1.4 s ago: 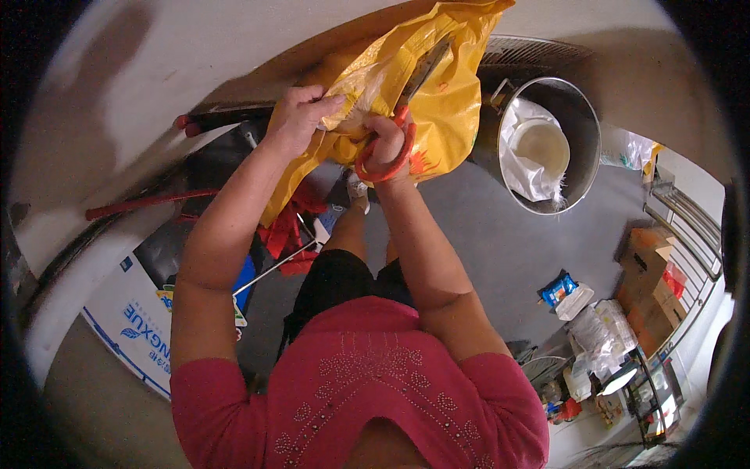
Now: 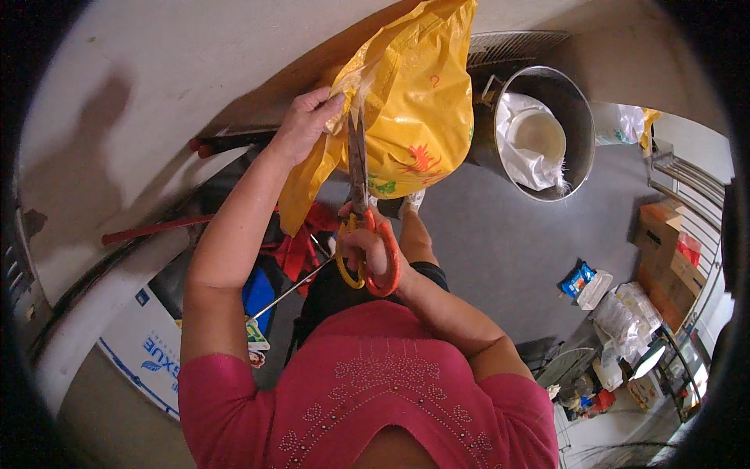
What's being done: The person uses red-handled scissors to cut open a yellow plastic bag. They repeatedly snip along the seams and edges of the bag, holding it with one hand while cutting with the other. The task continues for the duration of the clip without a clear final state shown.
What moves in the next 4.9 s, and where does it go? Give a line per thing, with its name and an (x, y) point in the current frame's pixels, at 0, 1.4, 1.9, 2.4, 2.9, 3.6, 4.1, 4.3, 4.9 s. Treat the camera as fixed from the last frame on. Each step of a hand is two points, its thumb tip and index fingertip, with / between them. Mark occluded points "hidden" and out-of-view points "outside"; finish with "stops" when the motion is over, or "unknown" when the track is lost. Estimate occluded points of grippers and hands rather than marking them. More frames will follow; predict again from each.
yellow plastic bag: (396, 111) (382, 97) (389, 93) (397, 91) (399, 91) (399, 90) (402, 89) (393, 92) (399, 98)
red-handled scissors: (360, 202) (367, 164) (368, 124) (386, 87) (409, 92) (417, 89) (412, 83) (458, 109) (373, 187)
left hand: (342, 98)/(354, 94) (325, 92)/(337, 84) (369, 126)/(374, 127) (342, 94)/(352, 102) (374, 102)/(367, 105) (351, 98)/(350, 96) (348, 79)/(350, 69) (341, 75)/(345, 77) (358, 88)/(345, 90)
right hand: (347, 237)/(344, 215) (365, 178)/(373, 156) (368, 141)/(378, 117) (352, 104)/(384, 84) (383, 105)/(395, 92) (386, 105)/(398, 92) (397, 97)/(404, 83) (429, 128)/(437, 108) (357, 219)/(357, 198)

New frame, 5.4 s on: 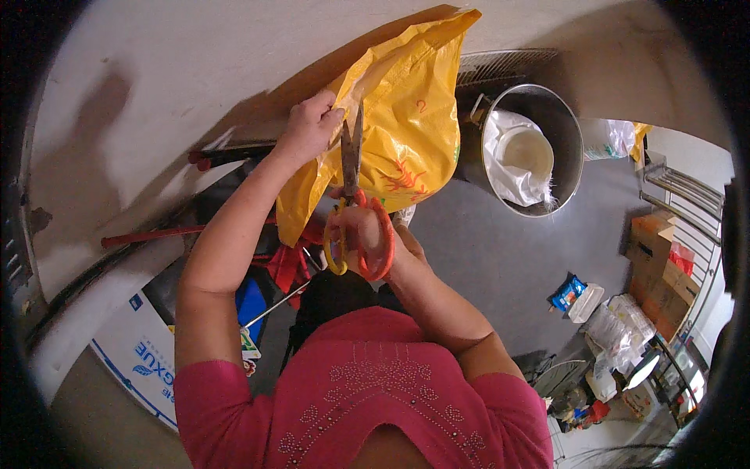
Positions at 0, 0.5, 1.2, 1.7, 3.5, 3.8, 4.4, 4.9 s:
red-handled scissors: (352, 190) (361, 193) (365, 188) (371, 174) (379, 158) (364, 162) (381, 149) (368, 160)
left hand: (342, 111)/(332, 110) (348, 113)/(342, 111) (338, 110)/(349, 107) (337, 104)/(348, 102) (333, 84)/(348, 84) stops
right hand: (337, 218)/(334, 195) (344, 219)/(346, 201) (360, 211)/(366, 187) (371, 194)/(379, 169) (372, 177)/(374, 165) (364, 187)/(352, 176) (382, 166)/(392, 148) (364, 187)/(357, 173)

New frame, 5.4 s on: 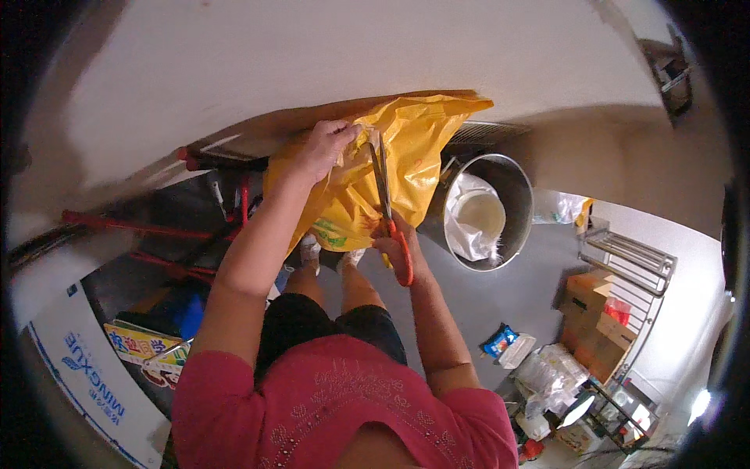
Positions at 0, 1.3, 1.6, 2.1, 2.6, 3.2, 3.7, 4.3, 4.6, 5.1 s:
yellow plastic bag: (369, 168) (350, 187) (351, 183) (350, 184) (358, 182) (362, 183) (354, 188) (349, 185) (339, 191) (340, 196)
red-handled scissors: (387, 211) (461, 121) (440, 146) (427, 143) (426, 141) (403, 129) (384, 134) (384, 130) (378, 141) (375, 145)
left hand: (355, 126)/(361, 131) (373, 180)/(364, 173) (381, 174)/(376, 169) (379, 179)/(380, 174) (356, 153)/(349, 154) (363, 139)/(357, 137) (354, 133)/(350, 131) (346, 116)/(333, 110) (335, 163)/(333, 163) (339, 173)/(329, 169)
right hand: (379, 243)/(379, 214) (441, 135)/(439, 114) (456, 160)/(454, 138) (445, 155)/(438, 135) (442, 141)/(434, 128) (422, 140)/(408, 123) (406, 146)/(397, 142) (400, 147)/(395, 138) (400, 156)/(392, 145) (400, 156)/(385, 147)

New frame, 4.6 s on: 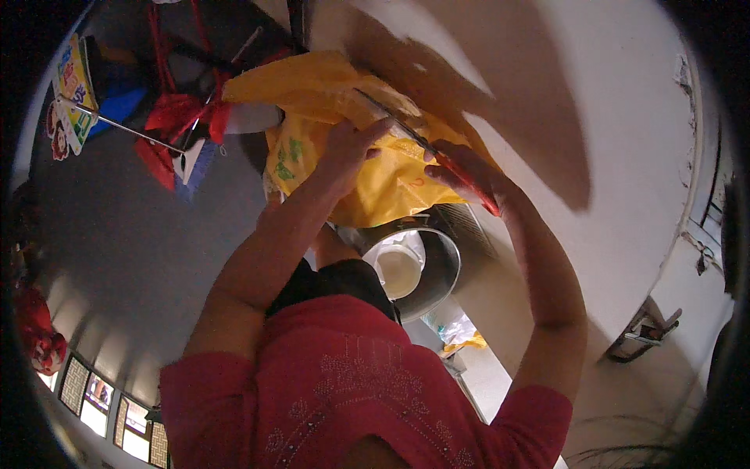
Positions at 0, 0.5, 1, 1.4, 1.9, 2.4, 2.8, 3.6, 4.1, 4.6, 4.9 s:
red-handled scissors: (427, 145) (422, 146) (423, 148) (416, 146) (411, 141) (410, 139) (416, 149) (413, 143) (410, 138) (421, 136) (415, 140)
left hand: (385, 119)/(379, 117) (375, 128)/(370, 116) (376, 133)/(374, 117) (381, 136)/(378, 122) (379, 141)/(381, 128) (381, 141)/(387, 127) (377, 144)/(380, 124) (369, 134)/(376, 120) (370, 137)/(376, 120) (362, 106)/(363, 93) (357, 114)/(358, 98)
right hand: (428, 173)/(430, 160) (429, 174)/(425, 155) (428, 171)/(432, 160) (414, 170)/(413, 157) (413, 167)/(408, 163) (410, 166)/(404, 156) (427, 185)/(413, 163) (418, 173)/(407, 150) (416, 169)/(406, 153) (421, 166)/(416, 148) (420, 173)/(412, 154)

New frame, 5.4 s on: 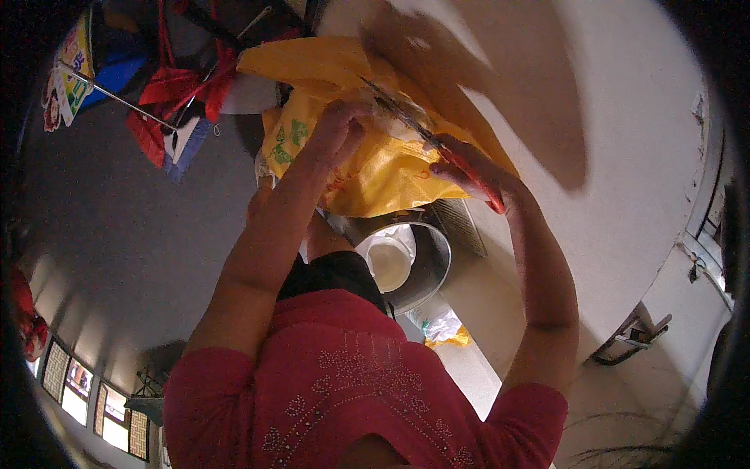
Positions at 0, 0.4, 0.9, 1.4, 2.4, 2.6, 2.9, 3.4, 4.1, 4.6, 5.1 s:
red-handled scissors: (431, 138) (429, 137) (427, 131) (425, 127) (411, 124) (407, 122) (408, 121) (415, 116) (399, 117) (409, 121) (383, 68)
left hand: (369, 107)/(374, 89) (375, 118)/(379, 99) (379, 114)/(386, 91) (370, 117)/(376, 101) (367, 117)/(379, 98) (364, 122)/(377, 97) (364, 121)/(377, 102) (364, 92)/(367, 76) (360, 111)/(366, 96) (355, 111)/(362, 98) (356, 97)/(360, 91)
right hand: (432, 170)/(425, 151) (429, 167)/(427, 147) (423, 157)/(420, 137) (430, 156)/(427, 145) (409, 152)/(403, 122) (410, 151)/(405, 125) (406, 149)/(405, 128) (408, 145)/(411, 117) (402, 142)/(406, 114) (408, 151)/(407, 136) (392, 93)/(400, 65)

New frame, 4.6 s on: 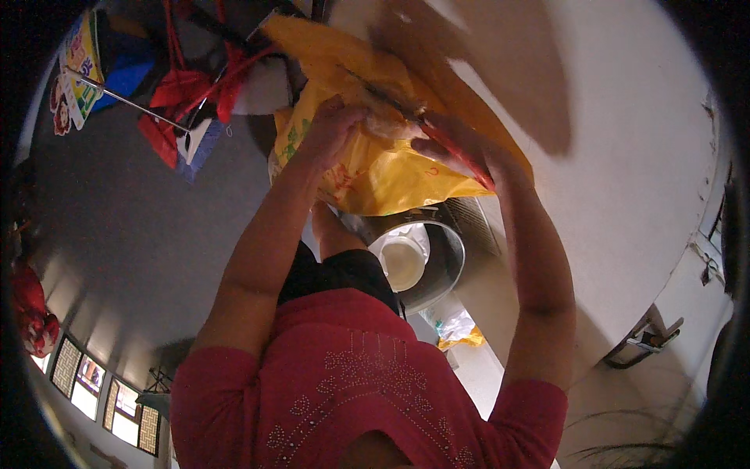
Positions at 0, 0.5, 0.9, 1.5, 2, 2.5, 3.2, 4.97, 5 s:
yellow plastic bag: (381, 127) (373, 131) (364, 125) (374, 114) (373, 117) (373, 121) (373, 129) (375, 104) (374, 104)
red-handled scissors: (416, 118) (387, 65) (367, 24) (387, 5) (375, 8) (378, 11) (482, 155) (463, 95) (462, 95)
left hand: (362, 109)/(369, 96) (362, 96)/(367, 89) (366, 97)/(367, 90) (376, 67)/(377, 55) (385, 61)/(374, 62) (373, 68)/(358, 42) (391, 46)/(385, 41) (414, 57)/(409, 54) (414, 58)/(409, 54)
right hand: (416, 149)/(415, 133) (397, 91)/(405, 62) (371, 55)/(365, 39) (396, 4)/(387, 15) (390, 31)/(381, 31) (388, 16)/(384, 33) (482, 186)/(485, 160) (456, 116)/(462, 115) (456, 117)/(462, 115)

